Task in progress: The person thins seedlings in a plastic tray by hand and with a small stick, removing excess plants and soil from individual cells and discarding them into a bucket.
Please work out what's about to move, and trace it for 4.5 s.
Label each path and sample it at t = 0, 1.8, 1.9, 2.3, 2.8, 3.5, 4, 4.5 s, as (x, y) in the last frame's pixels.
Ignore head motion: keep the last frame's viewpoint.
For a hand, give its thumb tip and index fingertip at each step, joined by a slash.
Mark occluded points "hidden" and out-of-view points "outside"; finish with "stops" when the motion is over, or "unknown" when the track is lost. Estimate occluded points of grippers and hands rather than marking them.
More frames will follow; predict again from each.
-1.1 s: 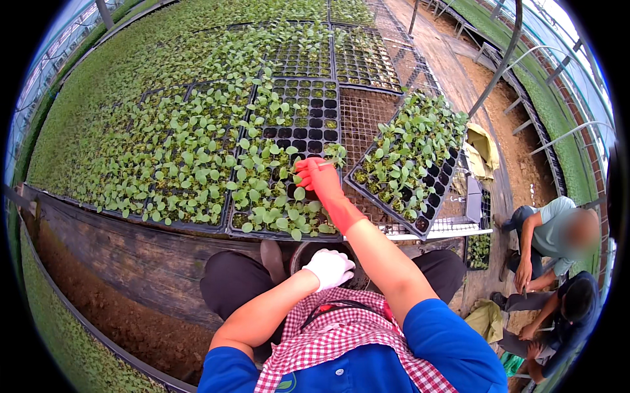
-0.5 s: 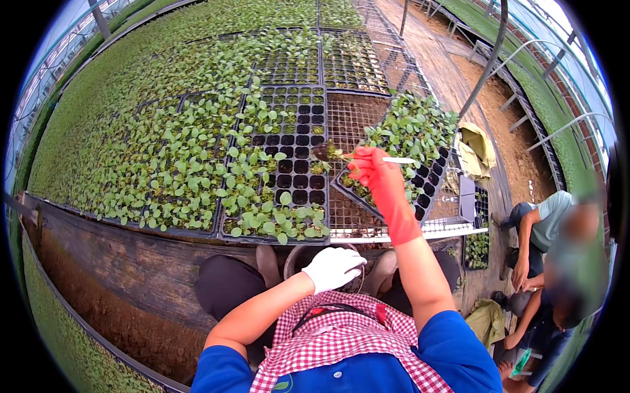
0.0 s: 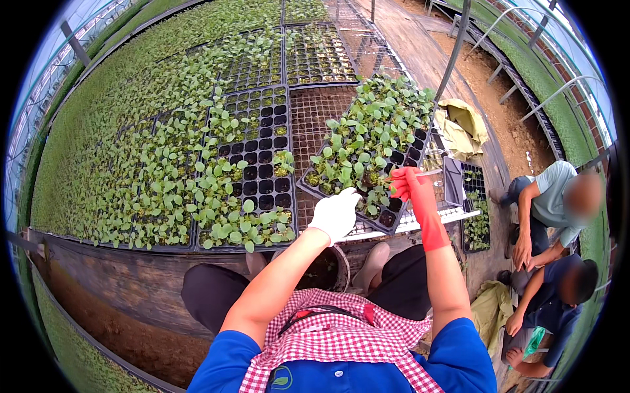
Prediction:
small metal stick tool: (413, 176) hidden hidden (262, 179) (284, 165) (445, 206) (439, 200) (442, 167)
seedling with soil plug: hidden (241, 202) (241, 202) (246, 202) (248, 179) (409, 208) (404, 202) (409, 162)
left hand: (350, 208)/(356, 198) (311, 263)/(311, 261) (311, 263)/(312, 261) (312, 262)/(311, 261) (313, 267)/(314, 262) (374, 232)/(378, 218) (361, 225)/(368, 208) (360, 231)/(365, 221)
right hand: (409, 165)/(396, 173) (233, 183)/(239, 186) (231, 184)/(238, 187) (253, 181)/(250, 191) (275, 158)/(266, 168) (443, 196)/(430, 205) (435, 193)/(422, 199) (437, 159)/(425, 162)

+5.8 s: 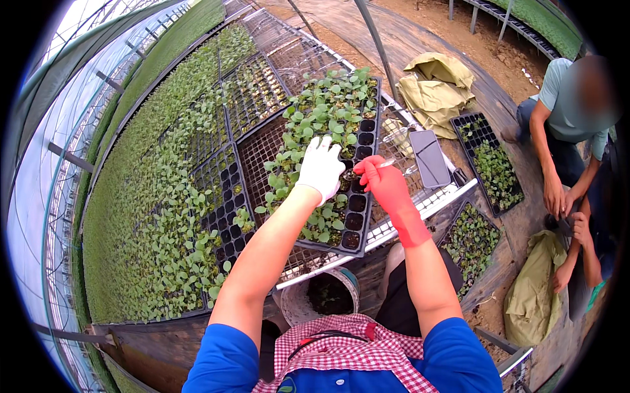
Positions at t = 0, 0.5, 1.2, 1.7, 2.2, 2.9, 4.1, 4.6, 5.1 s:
small metal stick tool: (376, 167) (368, 170) hidden hidden (371, 214) (382, 212) (393, 216) (376, 261) (386, 200)
left hand: (335, 177)/(339, 170) (339, 183)/(341, 176) (338, 268)/(341, 251) (328, 251)/(327, 230) (330, 256)/(329, 237) (317, 282)/(314, 265) unknown
right hand: (364, 163)/(358, 169) (358, 169)/(356, 173) (330, 223)/(338, 220) (320, 233)/(333, 230) (364, 206)/(358, 217) (376, 203)/(368, 219) (385, 207)/(377, 222) (362, 258)/(354, 259) (379, 191)/(374, 206)

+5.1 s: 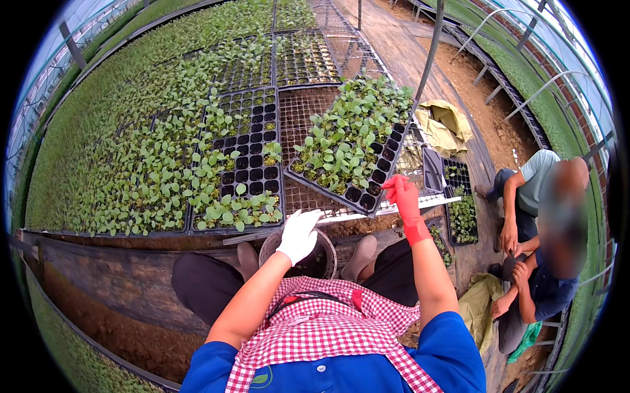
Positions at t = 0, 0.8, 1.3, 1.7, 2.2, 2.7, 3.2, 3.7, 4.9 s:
small metal stick tool: (398, 184) hidden hidden (405, 174) (353, 176) (277, 181) (268, 184) (261, 187) (388, 184)
seedling with soil plug: hidden hidden hidden hidden hidden (248, 202) (248, 202) (248, 205) (363, 189)
left hand: (314, 232)/(322, 214) (311, 230)/(320, 213) (311, 233)/(319, 215) (310, 235)/(318, 217) (278, 242)/(282, 237) (252, 228)/(260, 231) (259, 229)/(265, 234) (258, 229)/(266, 232) (345, 224)/(345, 209)
right hand: (396, 175)/(386, 185) (331, 264)/(328, 264) (385, 172)/(384, 172) (402, 166)/(391, 174) (334, 243)/(327, 243) (264, 185)/(261, 193) (240, 185)/(249, 189) (253, 183)/(253, 191) (381, 178)/(373, 186)

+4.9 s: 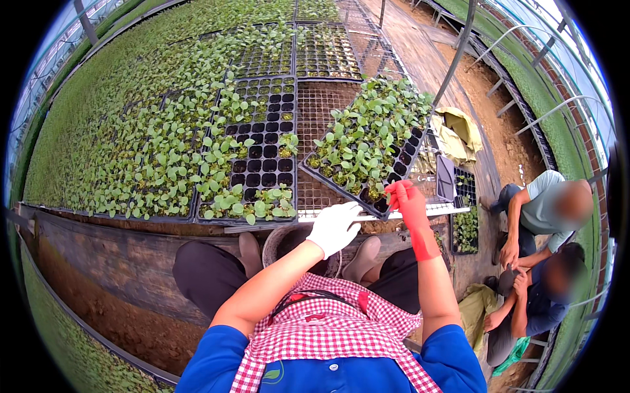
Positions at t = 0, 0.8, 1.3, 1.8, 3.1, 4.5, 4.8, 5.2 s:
small metal stick tool: (404, 189) (399, 189) (309, 187) hidden (293, 157) (410, 196) (405, 179) (267, 181)
seedling with soil plug: hidden hidden (268, 199) (268, 199) (266, 185) (378, 196) stops
left hand: (357, 224)/(358, 209) (356, 211)/(357, 204) (297, 236)/(302, 235) (259, 222)/(266, 226) (258, 225)/(268, 229) (371, 222)/(372, 213) (353, 242)/(354, 231) (246, 225)/(247, 225)
right hand: (398, 182)/(388, 189) (391, 183)/(386, 186) (296, 184)/(290, 191) (252, 193)/(255, 196) (285, 151)/(280, 170) (405, 190)/(399, 194) (397, 173)/(387, 175) (254, 187)/(254, 194)

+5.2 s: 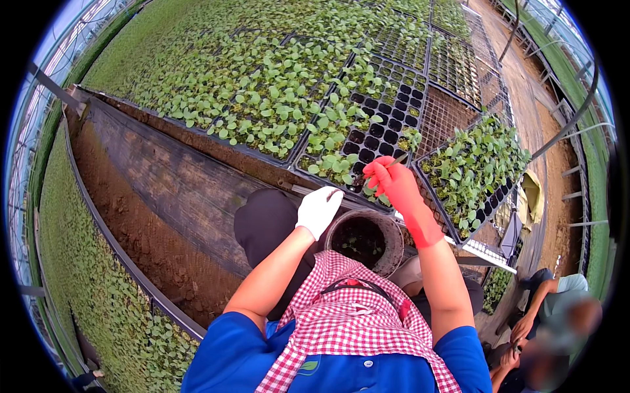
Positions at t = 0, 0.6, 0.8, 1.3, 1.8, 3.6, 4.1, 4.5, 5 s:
small metal stick tool: (389, 165) (378, 171) (374, 173) (425, 185) (512, 236) (427, 190) (390, 168) (367, 156) (441, 157)
seedling with soil plug: (346, 175) (346, 175) (346, 179) (373, 171) (483, 221) hidden hidden hidden hidden
seedling with soil plug: hidden hidden hidden hidden hidden (345, 162) (345, 162) (347, 163) (395, 152)
left hand: (339, 194)/(337, 195) (338, 189)/(340, 194) (335, 188)/(338, 193) (349, 205)/(351, 219) (452, 265)/(461, 249) (342, 201)/(347, 207) (327, 185)/(330, 192) (327, 184)/(328, 190) (339, 200)/(346, 212)
right hand: (375, 165)/(369, 170) (346, 162)/(346, 170) (364, 166)/(356, 173) (427, 175)/(408, 178) (514, 228)/(502, 228) (424, 185)/(412, 189) (353, 144)/(355, 151) (365, 145)/(358, 154) (440, 149)/(423, 153)

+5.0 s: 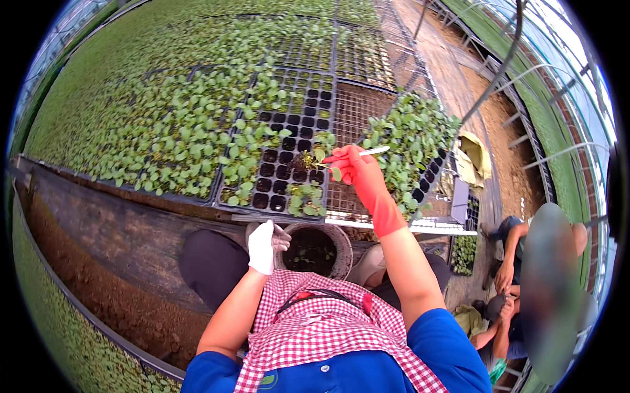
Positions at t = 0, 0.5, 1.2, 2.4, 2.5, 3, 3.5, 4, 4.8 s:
small metal stick tool: (358, 154) (457, 192) (450, 194) (264, 155) hidden hidden hidden (288, 155) (457, 185)
seedling with soil plug: (311, 161) (431, 191) (419, 195) hidden hidden hidden hidden hidden hidden
seedling with soil plug: hidden hidden hidden (244, 187) (244, 187) (244, 187) (244, 187) (251, 174) (438, 183)
left hand: (272, 221)/(282, 231) (409, 213)/(414, 205) (408, 202)/(409, 194) (269, 210)/(280, 221) (269, 210)/(280, 222) (270, 210)/(280, 223) (267, 210)/(277, 223) (268, 211)/(278, 223) (409, 196)/(414, 188)
right hand: (356, 146)/(340, 155) (458, 183)/(447, 190) (446, 188)/(438, 192) (262, 158)/(262, 165) (250, 159)/(255, 164) (256, 163)/(261, 165) (239, 169)/(248, 171) (279, 152)/(270, 165) (458, 175)/(446, 180)

